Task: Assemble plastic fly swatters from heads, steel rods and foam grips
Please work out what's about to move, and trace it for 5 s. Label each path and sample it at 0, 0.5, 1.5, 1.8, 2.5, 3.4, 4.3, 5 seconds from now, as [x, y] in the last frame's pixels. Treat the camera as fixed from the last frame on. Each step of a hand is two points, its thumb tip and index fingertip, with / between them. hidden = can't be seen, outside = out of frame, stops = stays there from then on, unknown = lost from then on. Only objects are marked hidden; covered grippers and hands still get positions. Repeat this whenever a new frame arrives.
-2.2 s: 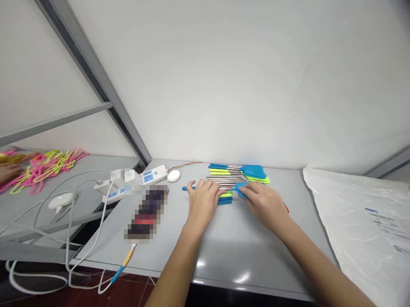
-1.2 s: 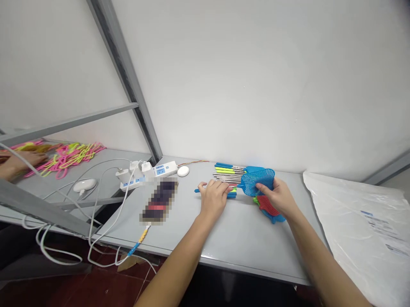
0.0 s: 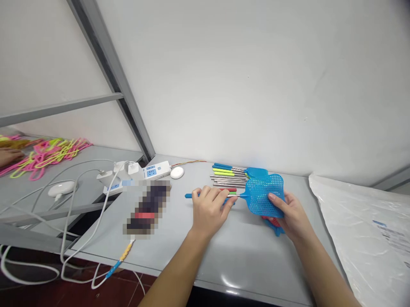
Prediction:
blue fly swatter: [240, 196] [245, 193] [214, 224] [219, 223] [213, 225] [226, 219] [211, 218] [201, 217]
left hand: [232, 198]/[229, 195] [245, 201]/[247, 207] [211, 224]/[218, 218] [218, 225]/[224, 220] [214, 227]/[220, 224] [228, 222]/[233, 219] [213, 218]/[218, 217] [195, 213]/[201, 213]
right hand: [269, 195]/[265, 193] [263, 198]/[247, 195] [241, 250]/[233, 239] [244, 248]/[238, 239] [240, 249]/[233, 240] [245, 232]/[243, 228] [248, 239]/[247, 237] [258, 246]/[257, 245]

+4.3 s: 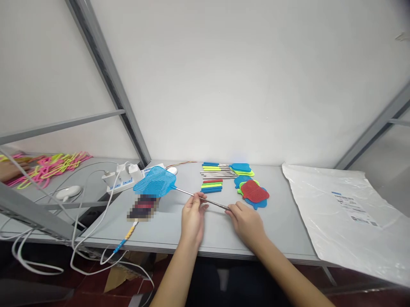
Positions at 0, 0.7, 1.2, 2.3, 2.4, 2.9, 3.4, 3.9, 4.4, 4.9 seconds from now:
blue fly swatter: [199, 197] [190, 195] [196, 196] [188, 193] [190, 193] [183, 187] [179, 178] [170, 167] [180, 166] [179, 171]
left hand: [199, 194]/[204, 195] [184, 190]/[190, 192] [207, 197]/[216, 199] [196, 192]/[205, 194] [202, 193]/[211, 194] [203, 187]/[211, 188] [227, 184]/[236, 185] [223, 176]/[228, 176] [225, 173]/[235, 176] [196, 170]/[203, 170]
right hand: [229, 211]/[229, 212] [236, 214]/[238, 216] [234, 209]/[234, 208] [249, 211]/[251, 212] [249, 210]/[250, 210] [258, 199]/[258, 200] [262, 195]/[259, 194] [262, 191]/[262, 192] [268, 192]/[269, 197] [272, 193]/[270, 193]

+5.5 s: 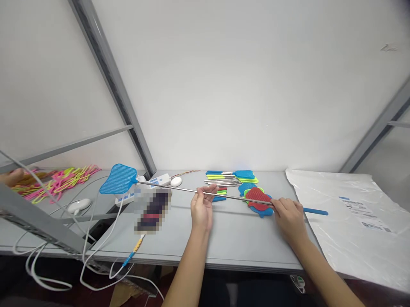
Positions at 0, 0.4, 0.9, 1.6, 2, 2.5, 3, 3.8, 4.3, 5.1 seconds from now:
blue fly swatter: [210, 194] [232, 198] [253, 200] [278, 210] [281, 209] [284, 212] [280, 210] [291, 213] [289, 212] [293, 213]
left hand: [200, 187]/[209, 188] [216, 190]/[228, 191] [183, 190]/[188, 188] [205, 199]/[209, 198] [200, 199]/[203, 197] [199, 199]/[201, 197] [192, 199]/[196, 196] [218, 200]/[221, 199] [204, 201]/[202, 199] [213, 202]/[210, 200]
right hand: [272, 204]/[271, 204] [259, 204]/[260, 204] [269, 203]/[267, 201] [262, 206]/[261, 206] [264, 207]/[261, 206] [261, 209]/[259, 207] [259, 209]/[257, 208] [257, 207]/[256, 207] [255, 209]/[255, 208] [253, 207]/[255, 208]

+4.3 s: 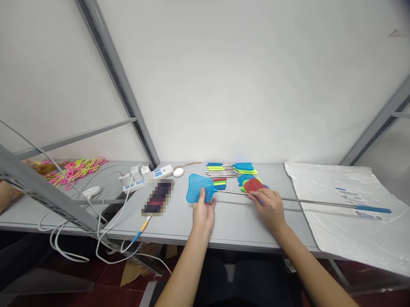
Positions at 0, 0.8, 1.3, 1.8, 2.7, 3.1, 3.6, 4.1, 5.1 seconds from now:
blue fly swatter: [282, 199] [286, 199] [251, 194] [241, 194] [227, 198] [228, 197] [233, 200] [214, 198] [214, 195]
left hand: [203, 189]/[202, 187] [211, 190]/[209, 188] [190, 189]/[192, 190] [184, 189]/[186, 190] [186, 193]/[186, 193] [183, 192]/[184, 192] [208, 194]/[210, 194] [186, 193]/[187, 193] [223, 198]/[226, 195]
right hand: [251, 196]/[251, 195] [249, 195]/[251, 195] [236, 193]/[236, 189] [244, 197]/[245, 195] [251, 200]/[253, 199] [250, 199]/[253, 200] [240, 203]/[244, 203] [245, 203]/[247, 202] [237, 208]/[234, 204]

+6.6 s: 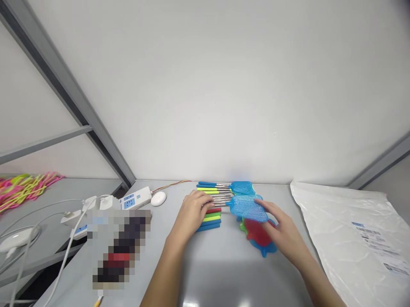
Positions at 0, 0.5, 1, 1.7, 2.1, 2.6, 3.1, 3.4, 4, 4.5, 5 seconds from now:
blue fly swatter: [226, 204] [228, 183] [227, 184] stops
red swatter head: [259, 231] [259, 231] [259, 231] [259, 231] [259, 231] [260, 224] [259, 227] [256, 230] [235, 253] [228, 236] [232, 241]
left hand: [213, 202]/[216, 202] [223, 182]/[225, 184] [219, 181]/[222, 180] [225, 183]/[226, 183] [225, 182]/[223, 185] [220, 188]/[220, 188] [209, 236]/[213, 224] [206, 232]/[208, 220] [202, 228]/[203, 218] [201, 237]/[195, 217] [194, 249]/[188, 227]
right hand: [260, 216]/[255, 201] [252, 191]/[246, 190] [244, 196]/[244, 189] [229, 264]/[231, 253] [245, 258]/[238, 255] [252, 244]/[250, 237] [254, 244]/[257, 228] [254, 245]/[255, 233] [244, 277]/[236, 273] [223, 253]/[219, 250] [241, 253]/[254, 228]

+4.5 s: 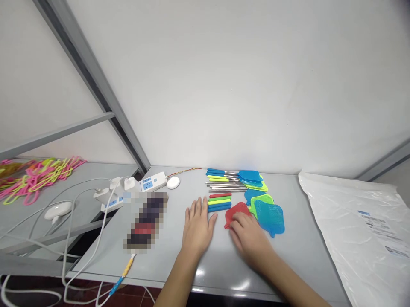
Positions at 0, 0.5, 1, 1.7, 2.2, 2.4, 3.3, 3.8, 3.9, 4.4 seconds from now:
steel rod: hidden hidden hidden [225, 190] [225, 190] [225, 190] [242, 198] [249, 201] stops
left hand: [213, 215]/[207, 198] [208, 224]/[201, 206] [208, 222]/[200, 206] [208, 224]/[202, 207] [209, 190]/[209, 189] [209, 192]/[210, 190] [230, 195]/[233, 195] [220, 195]/[221, 194] [220, 195]/[221, 194] [217, 188]/[219, 191]
right hand: [234, 228]/[230, 226] [250, 229]/[262, 209] unknown

